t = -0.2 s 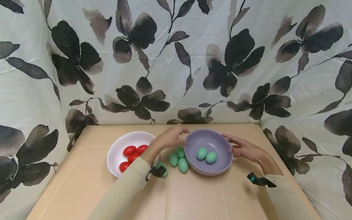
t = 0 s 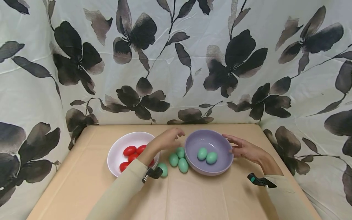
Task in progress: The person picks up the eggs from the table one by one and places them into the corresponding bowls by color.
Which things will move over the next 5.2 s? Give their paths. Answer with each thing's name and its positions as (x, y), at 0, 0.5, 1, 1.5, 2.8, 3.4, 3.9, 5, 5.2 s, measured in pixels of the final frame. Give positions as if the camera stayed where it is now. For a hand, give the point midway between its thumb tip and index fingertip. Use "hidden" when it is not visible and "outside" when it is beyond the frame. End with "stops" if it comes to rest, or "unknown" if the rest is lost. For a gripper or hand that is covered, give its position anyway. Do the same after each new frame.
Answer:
mint green egg: (181, 152) (181, 152) (183, 149) (182, 150) (181, 135) (185, 135) (191, 138) (202, 151) (203, 154)
left hand: (181, 140) (182, 146) (183, 150) (182, 152) (181, 135) (185, 135) (191, 138) (202, 151) (204, 154)

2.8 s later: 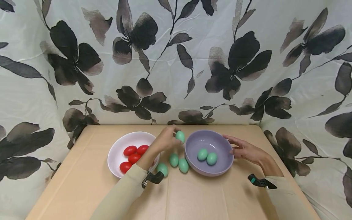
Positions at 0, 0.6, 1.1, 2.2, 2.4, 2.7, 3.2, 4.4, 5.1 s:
mint green egg: (180, 137) (185, 137) (191, 140) (202, 153) (202, 156) (203, 157) (204, 157) (202, 162) (202, 162)
left hand: (181, 136) (185, 137) (191, 140) (202, 153) (203, 157) (204, 159) (205, 158) (200, 152) (183, 144)

